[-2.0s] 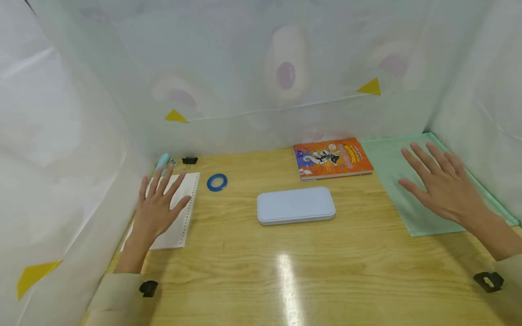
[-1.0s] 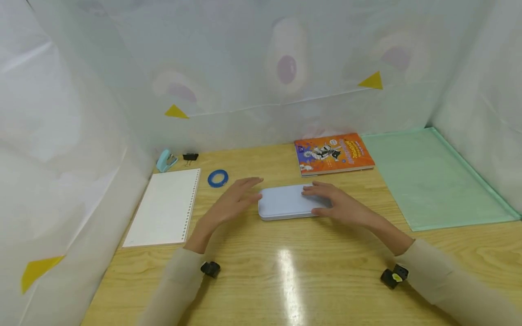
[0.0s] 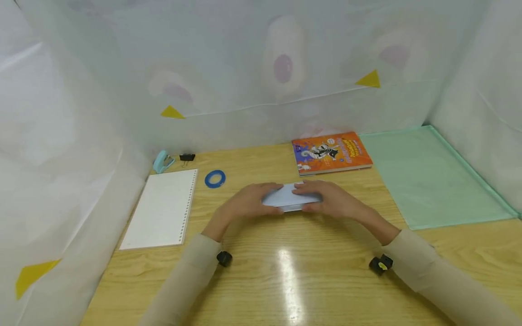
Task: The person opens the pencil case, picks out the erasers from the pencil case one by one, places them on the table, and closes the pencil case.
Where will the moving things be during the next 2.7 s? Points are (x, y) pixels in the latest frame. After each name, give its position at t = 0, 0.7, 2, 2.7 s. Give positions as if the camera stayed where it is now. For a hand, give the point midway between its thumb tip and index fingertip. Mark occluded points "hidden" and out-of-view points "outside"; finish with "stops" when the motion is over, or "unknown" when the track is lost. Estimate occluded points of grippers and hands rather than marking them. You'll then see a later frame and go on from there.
left hand: (285, 199) (284, 195) (259, 197) (268, 201)
right hand: (300, 201) (296, 199) (319, 190) (315, 152)

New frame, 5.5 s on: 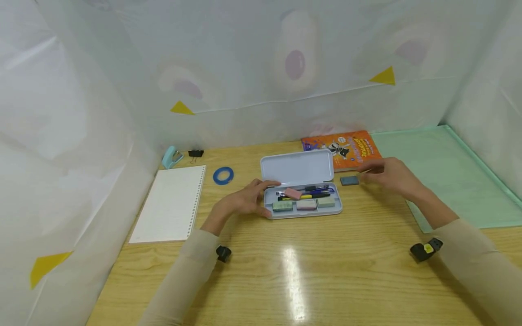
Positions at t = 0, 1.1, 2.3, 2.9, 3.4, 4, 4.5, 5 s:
light pink eraser: (294, 193) (292, 193) (349, 174) (369, 178) stops
pale green eraser: (325, 202) (325, 202) (325, 202) (325, 202) (325, 202) (325, 202) (326, 203) (349, 181)
right hand: (360, 175) (293, 194) (354, 170) (375, 173) (373, 175) (333, 199) (332, 202) (353, 183)

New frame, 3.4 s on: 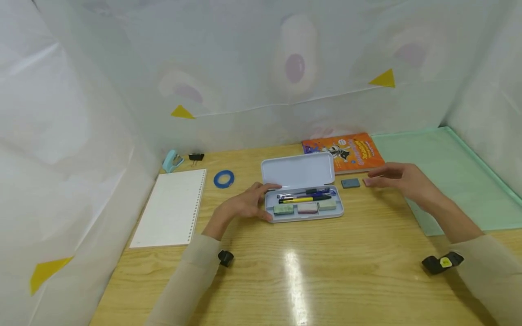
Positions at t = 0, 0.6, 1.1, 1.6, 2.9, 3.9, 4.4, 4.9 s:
pale green eraser: (327, 205) (327, 205) (327, 205) (350, 184) hidden hidden hidden (352, 190)
pale green eraser: hidden hidden hidden (326, 206) (326, 206) (327, 207) (328, 207) (356, 191)
right hand: (374, 177) (334, 202) (333, 205) (354, 186) (342, 200) (331, 208) (331, 211) (354, 189)

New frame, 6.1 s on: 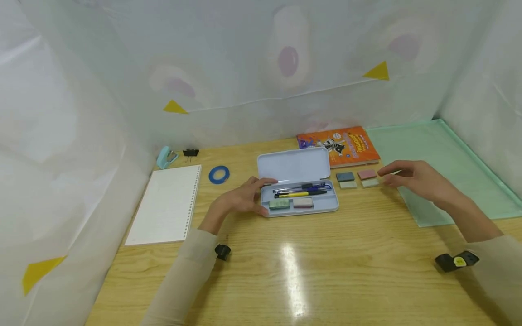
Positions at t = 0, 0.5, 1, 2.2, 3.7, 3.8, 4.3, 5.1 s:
white eraser: (303, 202) (303, 202) (303, 202) (303, 205) (351, 192) stops
right hand: (383, 176) (331, 191) (308, 202) (307, 204) (368, 180) (367, 180) (322, 200) (309, 206)

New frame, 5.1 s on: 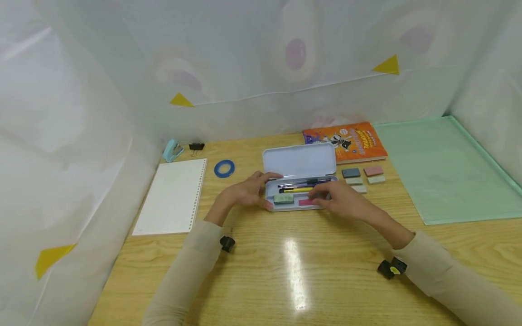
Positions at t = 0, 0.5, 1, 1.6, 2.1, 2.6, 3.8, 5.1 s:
bright pink eraser: (308, 202) (307, 202) (310, 197) (354, 184) (378, 186) (381, 190) stops
green patterned eraser: (284, 198) (284, 198) (284, 198) (284, 198) (284, 198) (284, 198) (283, 198) (349, 190)
right hand: (314, 202) (311, 200) (312, 195) (356, 182) (381, 183) (393, 184) (292, 198) (357, 185)

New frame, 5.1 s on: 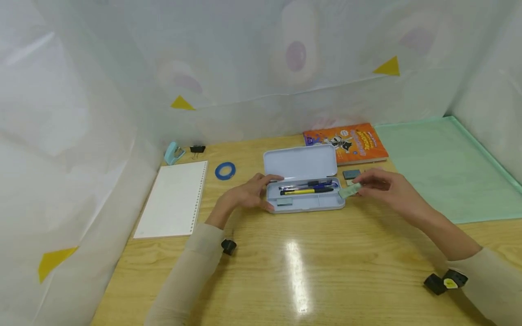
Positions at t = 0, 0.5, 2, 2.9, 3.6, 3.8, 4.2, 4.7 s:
green patterned eraser: (350, 191) (358, 199) hidden (361, 201) (361, 201) (361, 201) (361, 201) hidden
light blue eraser: (285, 202) (285, 202) (285, 202) (285, 204) (286, 203) (286, 203) (289, 203) (327, 201)
right hand: (359, 186) (368, 198) (319, 196) (288, 208) (287, 205) (287, 203) (293, 198) (331, 195)

